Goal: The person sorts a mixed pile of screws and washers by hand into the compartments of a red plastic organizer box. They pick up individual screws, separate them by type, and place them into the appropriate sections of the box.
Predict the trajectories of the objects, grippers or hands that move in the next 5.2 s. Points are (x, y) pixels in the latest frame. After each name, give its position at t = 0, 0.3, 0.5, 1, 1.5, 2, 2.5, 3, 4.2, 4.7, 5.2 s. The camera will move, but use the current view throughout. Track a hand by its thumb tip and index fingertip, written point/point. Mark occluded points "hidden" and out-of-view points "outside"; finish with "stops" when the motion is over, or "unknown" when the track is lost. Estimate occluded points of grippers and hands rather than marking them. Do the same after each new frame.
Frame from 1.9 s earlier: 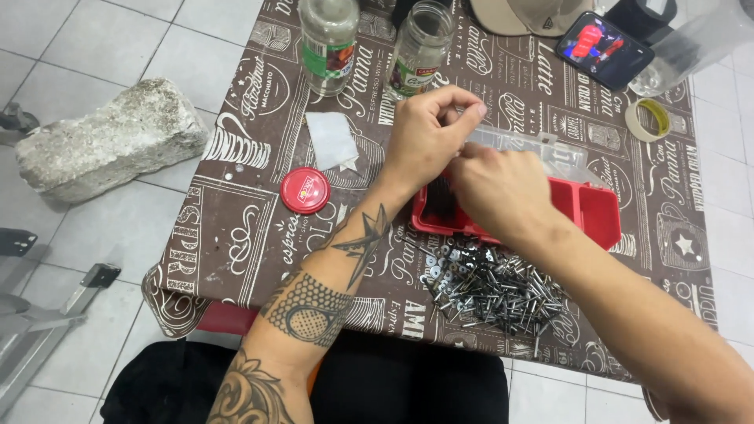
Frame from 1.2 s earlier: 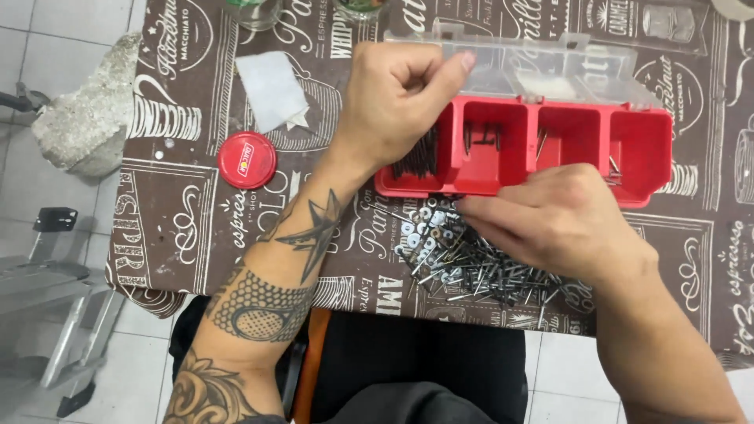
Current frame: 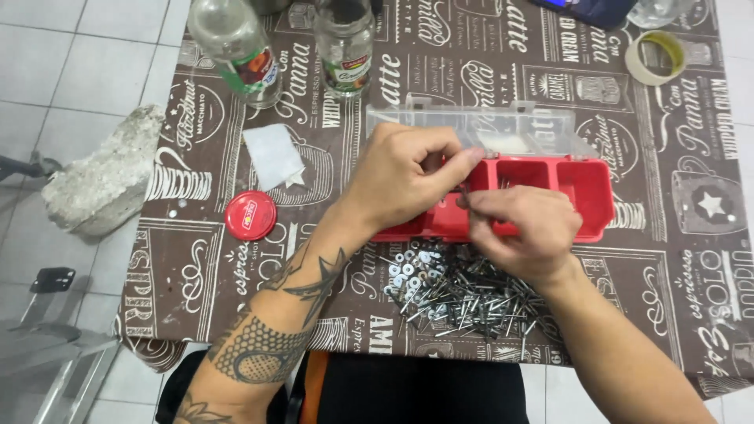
long black screw: (463, 196) (466, 198) (468, 199) (473, 203) (467, 209) (437, 203) hidden hidden hidden hidden hidden
left hand: (483, 161)/(463, 180) (465, 191)/(465, 191) (472, 208)/(488, 191) (453, 202)/(459, 190) (462, 229)/(467, 216) (409, 129)/(404, 142) (380, 109)/(378, 126) (395, 121)/(389, 139) (402, 125)/(389, 142) (406, 127)/(395, 144) (403, 130)/(400, 143)
right hand: (469, 209)/(472, 206) (475, 211)/(480, 216) (475, 228)/(480, 226) (494, 227)/(487, 224) (471, 209)/(470, 203) (432, 190)/(429, 187) (414, 183)/(424, 186) (477, 172)/(476, 168) (452, 321)/(461, 307) (444, 308)/(452, 311) (583, 167)/(580, 158)

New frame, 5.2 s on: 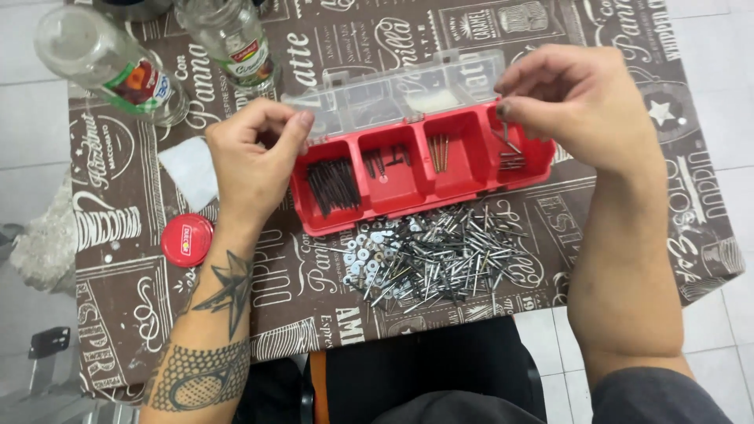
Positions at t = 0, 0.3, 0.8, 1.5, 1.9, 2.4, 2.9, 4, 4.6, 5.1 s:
silver screw: (505, 125) (514, 102) (532, 94) (514, 128) hidden hidden hidden hidden hidden hidden
left hand: (308, 112)/(308, 127) (297, 107)/(297, 119) (304, 116)/(306, 127) (307, 114)/(308, 130) (310, 119)/(311, 135) (320, 125)/(318, 140) (322, 126)/(320, 141) (327, 130)/(323, 145) stops
right hand: (502, 105)/(496, 96) (531, 86)/(536, 87) (528, 87)/(526, 85) (522, 126)/(522, 123) (517, 142)/(521, 140) (521, 151)/(516, 145) (517, 145)/(513, 144) (521, 139)/(525, 145) (519, 138)/(524, 147) (516, 149)/(508, 156)

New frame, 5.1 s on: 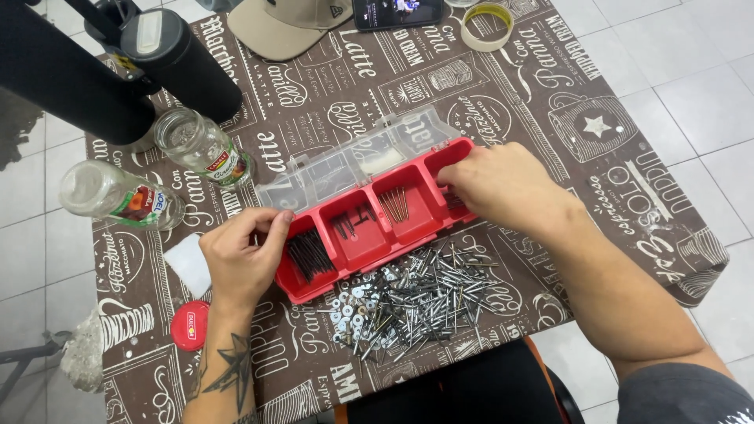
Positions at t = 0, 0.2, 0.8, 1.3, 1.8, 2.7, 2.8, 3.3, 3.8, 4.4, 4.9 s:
left hand: (287, 210)/(286, 223) (288, 209)/(286, 222) (285, 206)/(284, 220) (285, 207)/(281, 239) (281, 208)/(276, 249) (267, 203)/(265, 244) (270, 205)/(269, 247) (264, 205)/(259, 248) (276, 209)/(276, 248) (317, 238)/(321, 261) (367, 279)/(368, 270)
right hand: (460, 188)/(457, 194) (461, 186)/(456, 193) (450, 198)/(457, 196) (424, 266)/(423, 260) (380, 282)/(396, 276) (377, 320)/(404, 321) (382, 321)/(414, 323) (391, 322)/(414, 314) (394, 312)/(419, 312) (393, 301)/(397, 296) (380, 265)/(382, 257)

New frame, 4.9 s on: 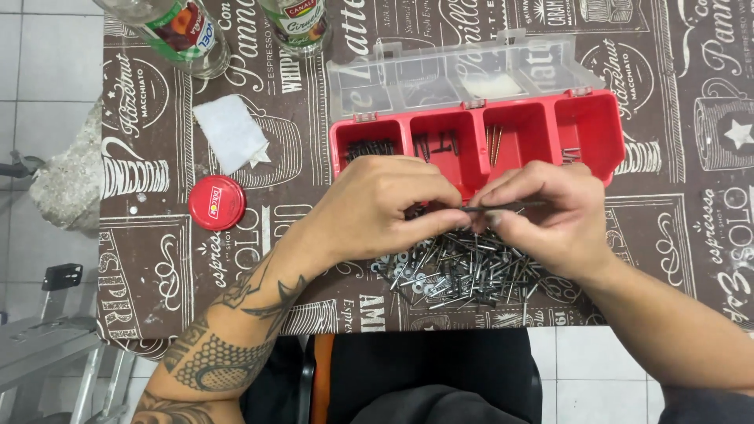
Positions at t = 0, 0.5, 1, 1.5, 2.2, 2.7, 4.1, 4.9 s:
long black screw: (481, 208) (465, 199) (471, 206) (474, 206) (472, 218) (466, 224) hidden hidden
left hand: (465, 224)/(464, 214) (451, 194)/(456, 189) (466, 200)/(479, 200) (470, 220)/(480, 200) (464, 231)/(476, 217) (459, 237)/(468, 215) (303, 45)/(298, 86) (341, 65)/(311, 127)
right hand: (482, 213)/(487, 205) (478, 212)/(472, 203) (471, 207)/(476, 204) (482, 203)/(479, 203) (478, 211)/(474, 212) (467, 215)/(462, 216) (350, 140)/(388, 157) (483, 115)/(482, 119)

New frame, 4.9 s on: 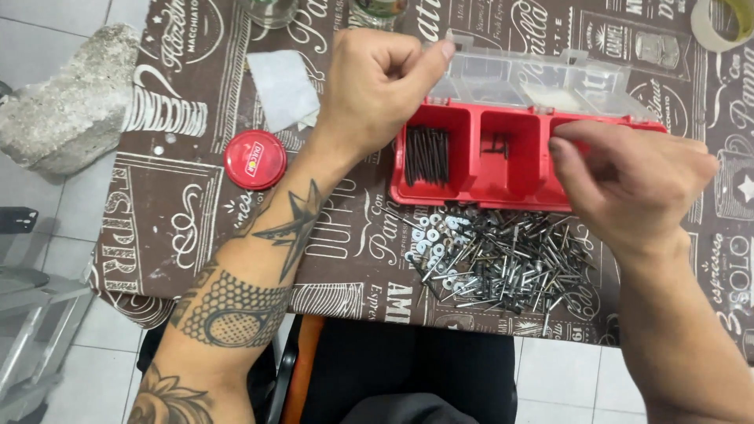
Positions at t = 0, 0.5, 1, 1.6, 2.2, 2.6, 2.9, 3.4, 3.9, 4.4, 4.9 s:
brass-colored screw: hidden hidden hidden hidden hidden hidden hidden hidden hidden (523, 221) (550, 162)
left hand: (449, 47)/(400, 103) (429, 49)/(380, 116) (432, 41)/(440, 20) (383, 67)/(423, 58) (379, 47)/(403, 65) (384, 46)/(404, 65) (384, 44)/(406, 65) (401, 58)/(427, 83) (430, 72)/(460, 103) (528, 189)/(532, 195) (536, 178)/(541, 181)
right hand: (567, 128)/(561, 132) (522, 195)/(525, 186) (529, 189)/(532, 174) (557, 184)/(559, 170) (547, 185)/(545, 171) (540, 189)/(538, 177) (504, 245)/(521, 257) (498, 242)/(477, 251) (486, 251)/(490, 266) (537, 219)/(522, 210) (607, 163)/(608, 148)

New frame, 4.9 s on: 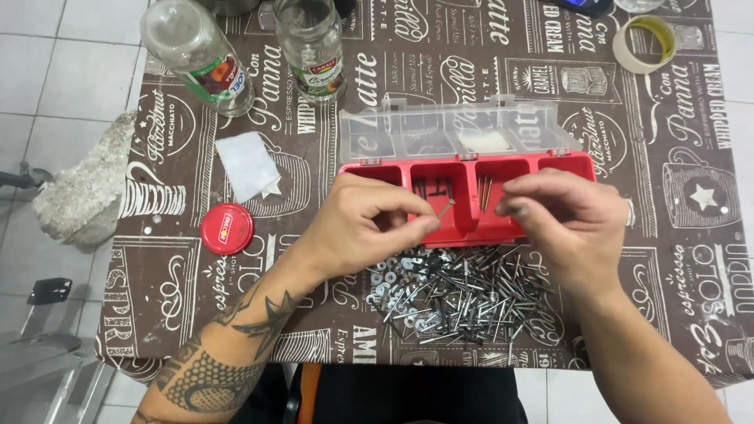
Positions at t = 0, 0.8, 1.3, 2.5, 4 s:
brass-colored screw: (444, 210) (453, 243) (452, 256) hidden hidden
left hand: (435, 224)/(440, 226) (444, 259)/(444, 264) (441, 267)/(443, 277) (404, 167)/(404, 180) (356, 149)/(340, 182)
right hand: (504, 201)/(504, 187) (457, 235)/(456, 233) (448, 247)/(451, 251) (511, 263)/(531, 269) (516, 266)/(529, 274)

